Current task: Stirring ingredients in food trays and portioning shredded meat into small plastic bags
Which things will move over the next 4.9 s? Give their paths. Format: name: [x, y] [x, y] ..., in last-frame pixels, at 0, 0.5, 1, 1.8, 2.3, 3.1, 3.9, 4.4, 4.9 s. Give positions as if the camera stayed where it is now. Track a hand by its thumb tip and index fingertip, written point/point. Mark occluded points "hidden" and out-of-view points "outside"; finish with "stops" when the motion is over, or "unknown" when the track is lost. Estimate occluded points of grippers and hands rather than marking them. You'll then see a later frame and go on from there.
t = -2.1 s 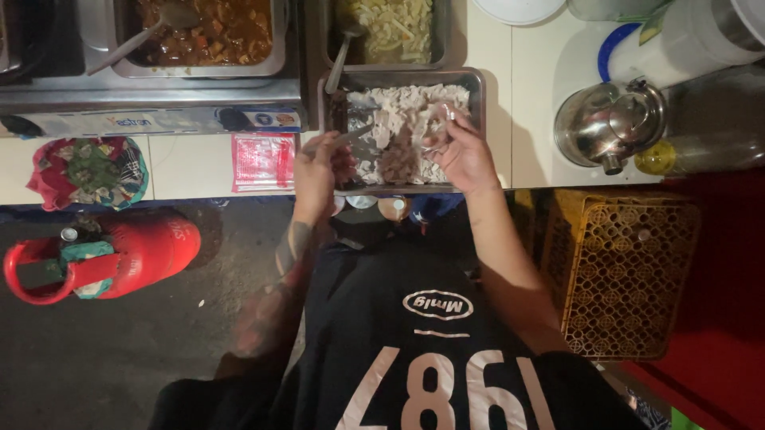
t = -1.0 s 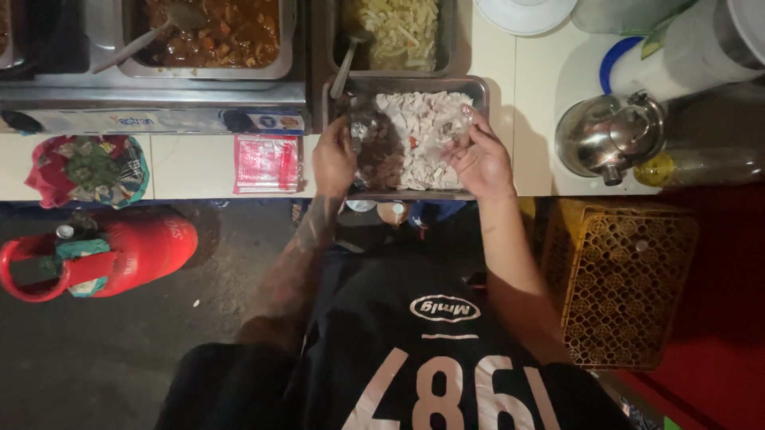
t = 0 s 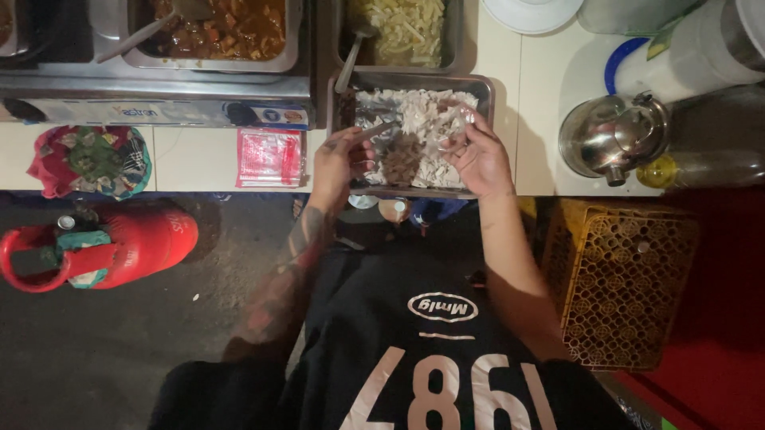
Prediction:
metal serving spoon: [372, 131] [411, 134] [346, 129] [379, 134] [390, 124] [395, 179] [357, 175] [357, 175] hidden
small clear plastic bag with shredded meat: [449, 127] [414, 126] [449, 128] [441, 127] [430, 130] [440, 124] [369, 129] [323, 132] [276, 150]
red pack of plastic bags: [270, 158] [270, 158] [270, 158] [270, 158] [270, 158] [270, 158] [288, 158] [269, 158] [176, 164]
left hand: [352, 134]/[361, 130] [398, 176]/[408, 158] [337, 145]/[336, 139] [347, 142]/[355, 135] [363, 171]/[368, 150] [372, 198]/[379, 184] [273, 161]/[264, 163] [318, 171]/[305, 142] [242, 167]/[249, 165]
right hand: [467, 125]/[465, 107] [438, 122]/[432, 100] [469, 124]/[462, 102] [457, 127]/[452, 114] [448, 125]/[440, 103] [461, 120]/[455, 97] [395, 121]/[388, 96] [350, 123]/[341, 101] [287, 138]/[277, 122]

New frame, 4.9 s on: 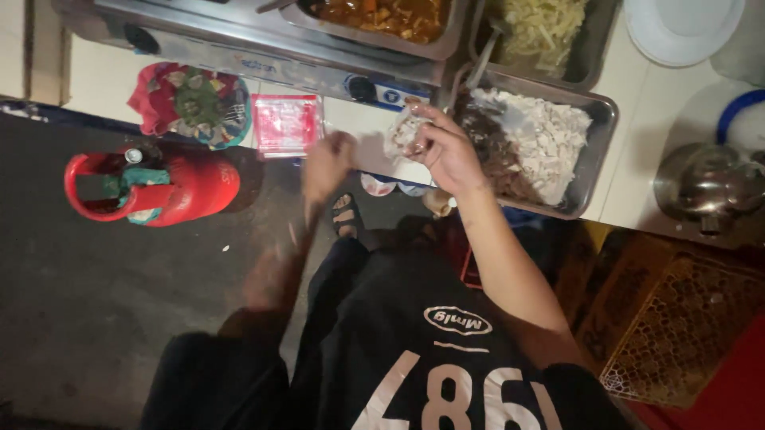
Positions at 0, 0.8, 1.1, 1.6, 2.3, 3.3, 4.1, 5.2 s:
small clear plastic bag with shredded meat: [406, 135] [381, 143] [385, 149] [382, 150] [392, 145] [370, 145] [338, 109] [383, 161]
left hand: [351, 141]/[354, 140] [359, 133]/[355, 133] [362, 137]/[358, 122] [357, 139]/[351, 138] [398, 156]/[390, 139] [347, 133]/[342, 138] [356, 99]/[360, 105] [364, 136]/[366, 118]
right hand: [421, 126]/[414, 107] [394, 137]/[406, 133] [409, 136]/[415, 134] [401, 150]/[398, 147] [402, 132]/[396, 112] [371, 142]/[368, 136] [363, 84]/[362, 76] [379, 129]/[379, 120]

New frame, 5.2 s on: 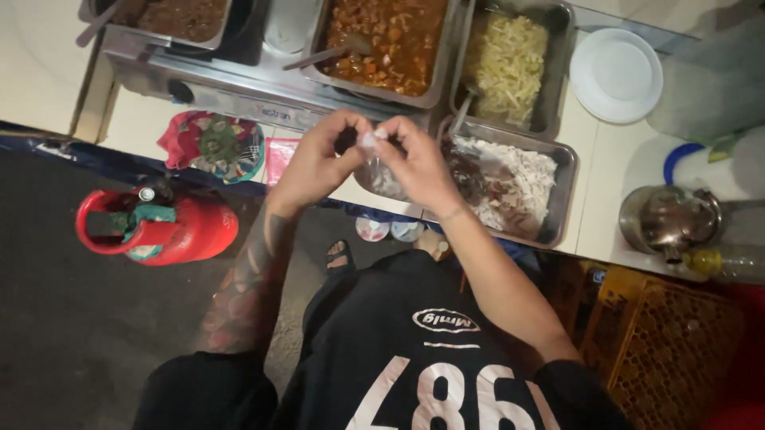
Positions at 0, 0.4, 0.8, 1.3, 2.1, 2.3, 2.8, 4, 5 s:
small clear plastic bag with shredded meat: [380, 167] [377, 162] [390, 173] [393, 200] [373, 202] [373, 204] [321, 169] [339, 152] [333, 152]
left hand: [366, 145]/[368, 129] [374, 151]/[369, 146] [379, 182]/[384, 164] [379, 175]/[365, 175] [351, 191]/[354, 193] [355, 199]/[361, 194] [344, 186]/[299, 147] [332, 172]/[312, 149] [298, 172]/[304, 162]
right hand: [377, 144]/[377, 137] [383, 147]/[381, 141] [394, 155]/[382, 148] [392, 175]/[386, 166] [357, 197]/[361, 195] [361, 196]/[357, 189] [317, 157]/[325, 152] [362, 164]/[366, 159] [322, 191]/[327, 177]

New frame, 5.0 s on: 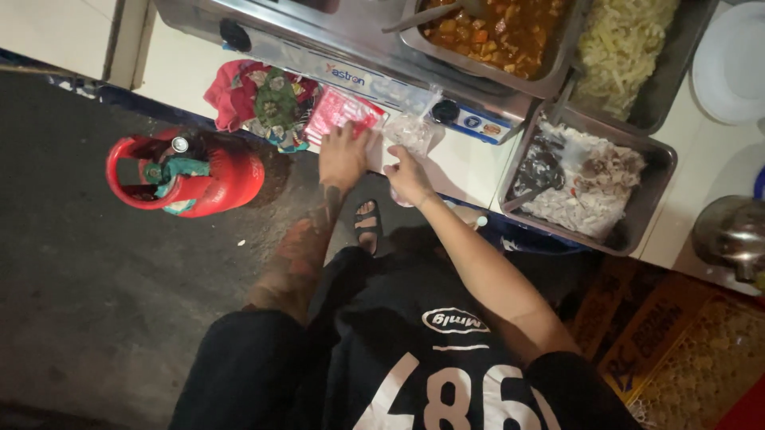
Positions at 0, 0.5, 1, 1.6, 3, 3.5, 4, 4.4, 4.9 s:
empty clear plastic bag: hidden [375, 147] [360, 120] [483, 192] [597, 181] [617, 164] [584, 176] [590, 160] [568, 171]
left hand: [363, 144]/[370, 132] [365, 135]/[361, 138] [315, 81]/[325, 82] [489, 175]/[490, 172] [501, 149]/[499, 144] [511, 127]/[503, 148] [475, 132]/[477, 153] [550, 183]/[536, 177] [583, 185]/[581, 179]
right hand: [385, 166]/[389, 149] [381, 164]/[380, 146] [360, 161]/[358, 158] [489, 183]/[480, 173] [686, 196]/[670, 197] [701, 164]/[678, 179] [672, 171]/[663, 172] [571, 214]/[592, 185] [563, 195]/[560, 191]

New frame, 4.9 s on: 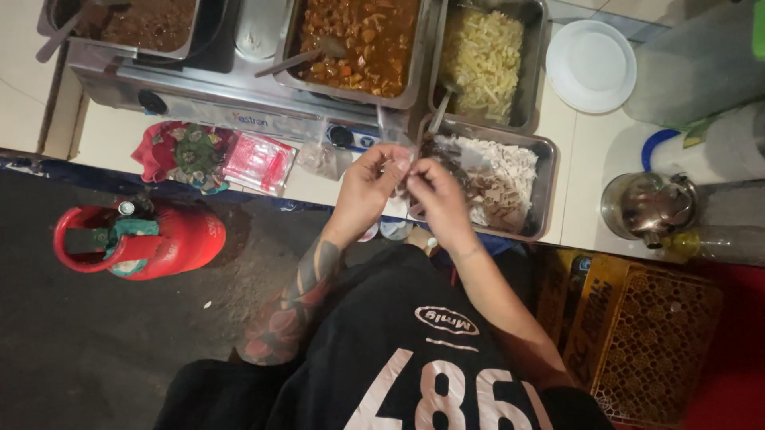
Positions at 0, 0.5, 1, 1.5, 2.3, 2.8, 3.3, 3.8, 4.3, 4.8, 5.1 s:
metal serving spoon: hidden hidden hidden hidden [429, 191] [422, 137] [421, 146] [426, 228] [427, 165] [481, 158] [485, 153]
empty clear plastic bag: [400, 155] [409, 191] [414, 173] [424, 165] [601, 149] [565, 160] [581, 168] [598, 178] [601, 207] [568, 217] [571, 218]
left hand: [405, 161]/[406, 159] [392, 160]/[395, 170] [412, 173]/[395, 146] [417, 180]/[415, 161] [428, 208]/[422, 205] [427, 163]/[424, 156] [420, 179]/[414, 176] [411, 235]/[410, 228] [421, 184]/[420, 171] [464, 175]/[469, 166] [487, 168]/[481, 160]
right hand: [409, 178]/[409, 177] [415, 187]/[415, 190] [414, 185]/[425, 172] [432, 167]/[428, 169] [635, 155]/[620, 149] [594, 165]/[577, 159] [615, 166]/[597, 158] [629, 183]/[612, 175] [577, 203]/[587, 198] [535, 223]/[545, 208] [534, 222]/[545, 207]

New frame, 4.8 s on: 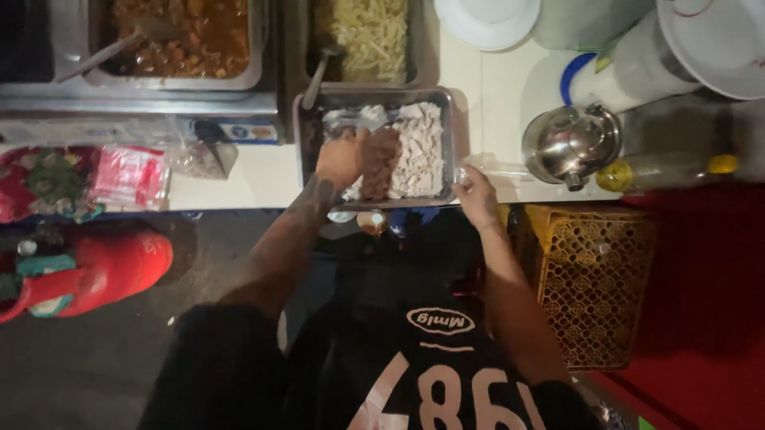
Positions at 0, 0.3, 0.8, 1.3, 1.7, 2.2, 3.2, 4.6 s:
metal serving spoon: [368, 127] [379, 119] [379, 137] [360, 137] [365, 147] [364, 163] [319, 202] hidden
empty clear plastic bag: [488, 172] [490, 172] [493, 174] [488, 172] [488, 174] [473, 182] [477, 176] [481, 179]
left hand: [358, 148]/[365, 137] [388, 134]/[382, 126] [372, 150]/[374, 140] [350, 162]/[352, 150] [350, 166]/[352, 157] [360, 184]/[361, 176] [302, 208]/[300, 218] [302, 173]/[285, 161]

